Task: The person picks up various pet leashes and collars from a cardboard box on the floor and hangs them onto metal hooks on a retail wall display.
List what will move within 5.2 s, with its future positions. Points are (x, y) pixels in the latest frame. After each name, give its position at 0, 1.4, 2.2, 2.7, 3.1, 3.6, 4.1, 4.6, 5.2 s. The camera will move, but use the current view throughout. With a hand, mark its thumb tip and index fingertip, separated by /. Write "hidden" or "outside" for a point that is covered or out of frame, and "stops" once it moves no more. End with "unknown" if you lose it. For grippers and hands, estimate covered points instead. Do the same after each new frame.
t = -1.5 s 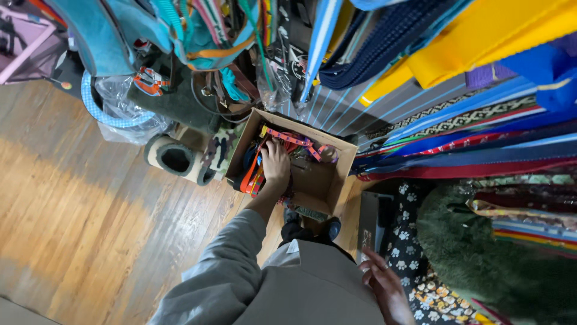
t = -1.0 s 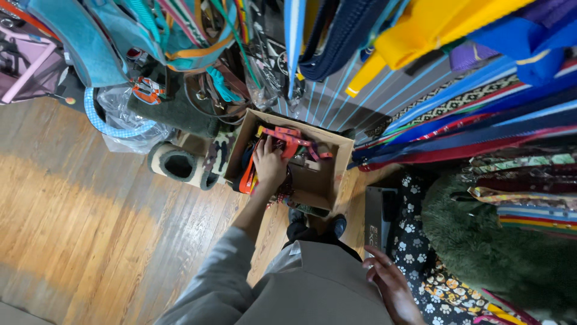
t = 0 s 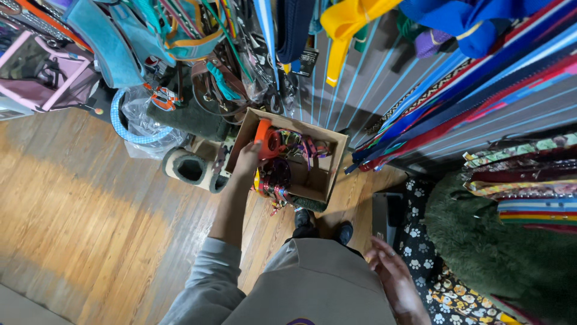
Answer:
wide orange leash with brown leather end: (269, 142) (416, 227) (408, 233) (394, 228) (420, 229) (449, 191) outside (509, 121) outside
left hand: (261, 140)/(258, 140) (414, 241)/(417, 226) (384, 175)/(423, 194) (446, 140)/(446, 164) (542, 175)/(566, 178) outside unknown
right hand: (382, 254)/(370, 238) (424, 228)/(432, 214) (402, 244)/(415, 213) (383, 247)/(385, 218) (399, 239)/(408, 214) (404, 233)/(411, 208) (405, 237)/(405, 217) (402, 233)/(397, 216) (381, 252)/(376, 240)

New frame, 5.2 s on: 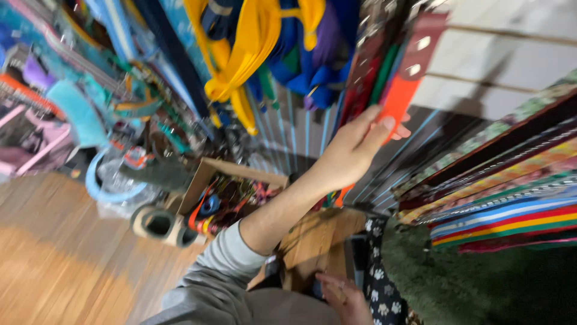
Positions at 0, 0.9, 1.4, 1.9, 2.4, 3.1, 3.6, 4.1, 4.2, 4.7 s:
lime green patterned leash: hidden (248, 191) (248, 191) (248, 190) (236, 201) (275, 216) (325, 185) (360, 164) (365, 157) (403, 63)
left hand: (389, 120)/(406, 120) (225, 236)/(235, 232) (207, 241)/(218, 236) (189, 247)/(203, 246) (202, 224)/(205, 210) (283, 219)/(288, 212) (341, 181)/(342, 182) (385, 152)/(387, 163) (396, 143)/(402, 153) (454, 17)/(470, 50)
right hand: (324, 288)/(318, 277) (252, 240)/(262, 229) (255, 205)/(254, 207) (257, 207)/(251, 203) (238, 204)/(235, 199) (297, 226)/(304, 223) (356, 269)/(356, 266) (348, 270)/(348, 264) (337, 273)/(336, 268) (343, 262)/(340, 258)

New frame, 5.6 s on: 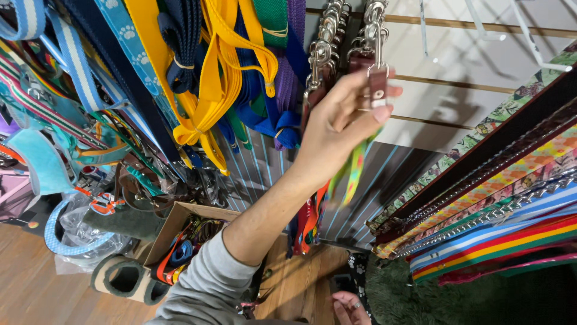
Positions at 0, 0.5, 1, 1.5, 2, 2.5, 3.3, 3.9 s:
lime green patterned leash: (355, 167) (354, 126) (346, 203) stops
coral and purple paw-print leash: (242, 239) (242, 239) (242, 239) (242, 239) (242, 239) (242, 244) (212, 230) (281, 293)
left hand: (386, 115)/(386, 74) (353, 133)/(368, 128) (219, 247)/(236, 238) (190, 315)/(204, 306) outside/(164, 315) (133, 322)/(151, 315) (204, 291)/(224, 289) (214, 229)/(221, 223)
right hand: (336, 303)/(335, 297) (337, 312)/(334, 305) (316, 315)/(312, 309) (240, 272)/(235, 266) (239, 259)/(241, 246) (229, 261)/(235, 257) (238, 237)/(235, 230) outside

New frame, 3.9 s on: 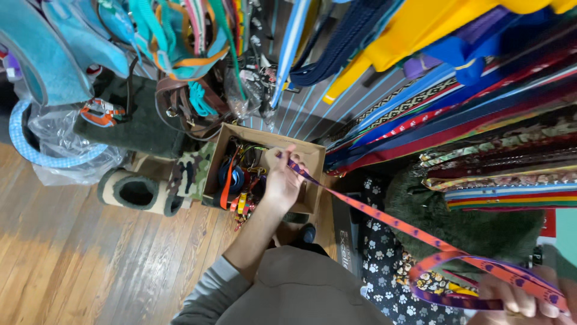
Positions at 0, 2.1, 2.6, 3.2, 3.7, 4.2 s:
coral and purple paw-print leash: (406, 227) (503, 149) (473, 129) (460, 131) stops
left hand: (286, 153)/(294, 147) outside (567, 62)/(576, 77) (351, 208)/(359, 200) (262, 230)/(273, 224) (213, 246)/(226, 238)

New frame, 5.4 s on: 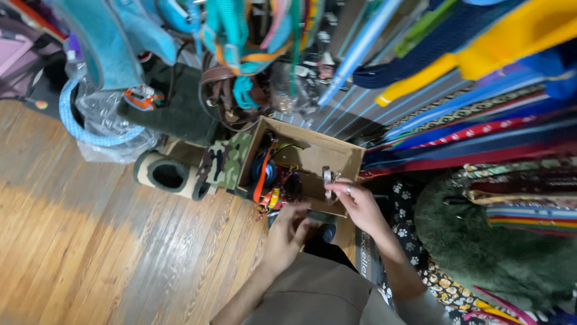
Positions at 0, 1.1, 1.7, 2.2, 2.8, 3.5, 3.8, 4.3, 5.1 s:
maroon and cream patterned leash: (328, 183) (505, 205) outside outside outside hidden hidden hidden hidden
bunch of thin reddish leashes with metal clips: (288, 188) (288, 188) (288, 188) (288, 188) (288, 188) (288, 188) (288, 188) (288, 188) (292, 201)
left hand: (309, 219)/(313, 204) (540, 212)/(536, 209) outside outside outside outside outside (380, 265)/(390, 251) (280, 254)/(286, 245)
right hand: (337, 191)/(325, 186) (521, 257)/(512, 235) (473, 248)/(460, 239) (473, 240)/(461, 231) (467, 240)/(453, 228) (453, 242)/(441, 233) (447, 244)/(435, 236) (364, 246)/(354, 231) (298, 205)/(301, 199)

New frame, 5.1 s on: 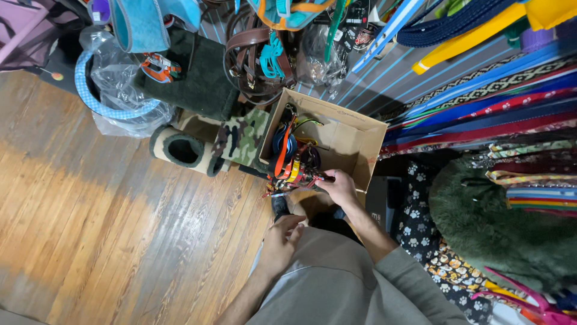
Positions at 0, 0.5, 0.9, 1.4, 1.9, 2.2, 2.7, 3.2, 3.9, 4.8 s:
bunch of thin reddish leashes with metal clips: (312, 177) (322, 172) (330, 179) (337, 209) (376, 235) (404, 250) (427, 230) (480, 235) (527, 201) (518, 173)
thin multicolored leash with metal clip: hidden hidden hidden hidden hidden hidden (448, 229) (534, 226) (537, 219) outside
left hand: (302, 226)/(307, 218) (302, 222)/(308, 217) (304, 215)/(310, 209) (335, 198)/(340, 206) (374, 219)/(381, 219) (391, 230)/(397, 227) (416, 225)/(424, 220) (464, 230)/(473, 221) (508, 201)/(511, 193) (496, 171)/(502, 179)
right hand: (316, 182)/(319, 176) (317, 178)/(319, 173) (325, 178)/(322, 171) (329, 215)/(328, 203) (362, 241)/(361, 236) (394, 254)/(392, 251) (458, 220)/(467, 230) (556, 218)/(528, 206) (548, 203)/(531, 197) outside

